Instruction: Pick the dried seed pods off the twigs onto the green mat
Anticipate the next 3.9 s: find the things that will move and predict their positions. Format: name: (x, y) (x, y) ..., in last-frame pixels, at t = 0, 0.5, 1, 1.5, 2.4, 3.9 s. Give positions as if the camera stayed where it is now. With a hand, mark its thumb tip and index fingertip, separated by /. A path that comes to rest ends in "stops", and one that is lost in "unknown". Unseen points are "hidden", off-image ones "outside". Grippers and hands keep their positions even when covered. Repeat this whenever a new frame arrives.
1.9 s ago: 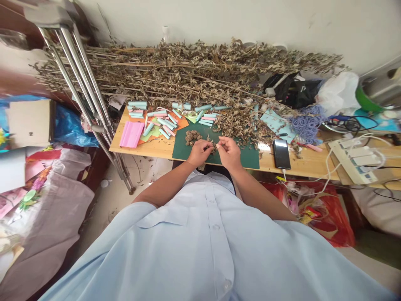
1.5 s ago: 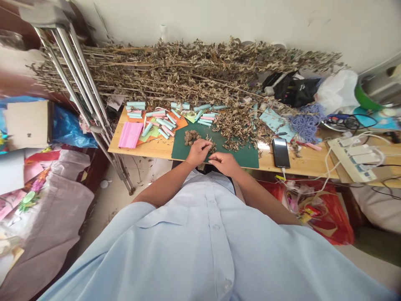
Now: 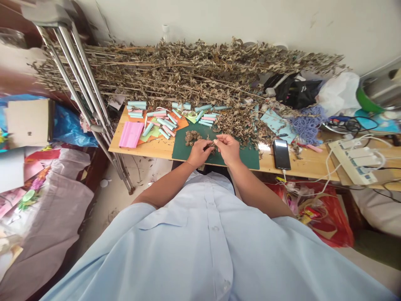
left hand: (213, 148)/(213, 144) (210, 144)/(211, 146) (212, 144)/(211, 150) (210, 145)/(212, 148) (209, 145)/(211, 149) (210, 145)/(210, 151)

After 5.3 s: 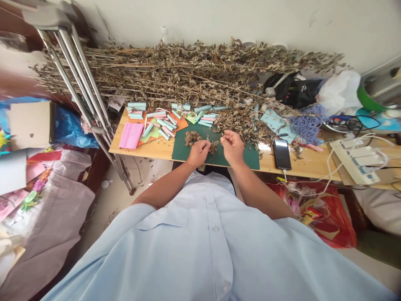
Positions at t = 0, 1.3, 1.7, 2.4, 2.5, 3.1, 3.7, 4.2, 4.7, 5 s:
right hand: (222, 138)/(224, 132) (217, 143)/(218, 135) (216, 144)/(218, 136) (216, 145)/(216, 136) (217, 144)/(217, 136) (214, 147)/(214, 137) (215, 147)/(215, 138) (213, 145)/(213, 138) (220, 141)/(221, 135) (215, 155)/(214, 154)

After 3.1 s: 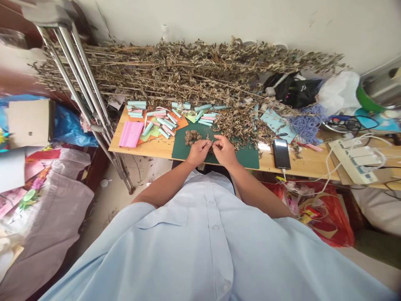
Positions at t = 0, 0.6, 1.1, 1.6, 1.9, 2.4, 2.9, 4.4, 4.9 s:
left hand: (211, 144)/(213, 145) (209, 143)/(210, 146) (210, 146)/(211, 150) (210, 146)/(212, 150) (211, 145)/(212, 147) (210, 143)/(213, 145) (208, 143)/(211, 138) (204, 140)/(207, 140) (203, 139)/(206, 139)
right hand: (214, 146)/(214, 137) (215, 146)/(215, 137) (213, 144)/(213, 138) (220, 140)/(221, 134) (215, 154)/(214, 153) (216, 150)/(214, 147) (216, 143)/(216, 138) (210, 161)/(204, 159) (219, 153)/(215, 151)

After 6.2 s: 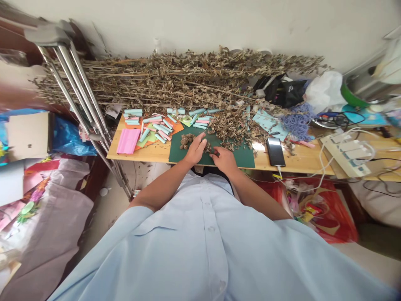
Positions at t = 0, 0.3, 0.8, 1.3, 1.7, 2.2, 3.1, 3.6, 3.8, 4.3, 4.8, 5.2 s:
small dried brown sprig: hidden hidden hidden (228, 132) (213, 141) (208, 144) (208, 145) stops
left hand: (205, 141)/(206, 133) (208, 145)/(211, 138) (202, 141)/(205, 144) (202, 142)/(205, 146) (208, 147)/(203, 136) (206, 145)/(206, 144) (207, 145)/(208, 146) (206, 146)/(208, 150) stops
right hand: (212, 155)/(211, 149) (224, 155)/(222, 152) (223, 140)/(227, 139) (228, 132)/(229, 132) (215, 141)/(213, 140) (213, 144)/(210, 142) (211, 145)/(210, 145) (209, 145)/(208, 145) (210, 144)/(209, 144) (209, 146)/(208, 144) (211, 146)/(210, 139) (213, 144)/(214, 139)

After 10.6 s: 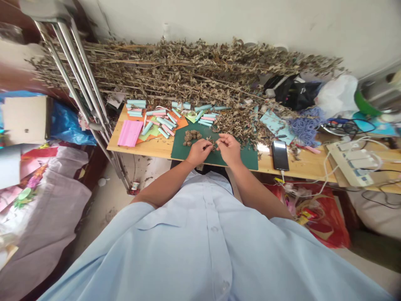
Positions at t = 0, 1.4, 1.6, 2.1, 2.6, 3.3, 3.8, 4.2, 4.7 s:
left hand: (212, 146)/(213, 148) (211, 146)/(213, 147) (210, 145)/(212, 147) (210, 145)/(212, 147) (211, 144)/(212, 145) (208, 140)/(211, 140) (208, 142)/(210, 143) (209, 144)/(210, 141) (208, 142)/(210, 139)
right hand: (217, 141)/(219, 136) (218, 141)/(218, 136) (217, 146)/(216, 144) (210, 168)/(208, 167) (214, 152)/(212, 152) (208, 152)/(206, 148) (210, 146)/(210, 147) (214, 142)/(214, 141) (212, 144)/(214, 140)

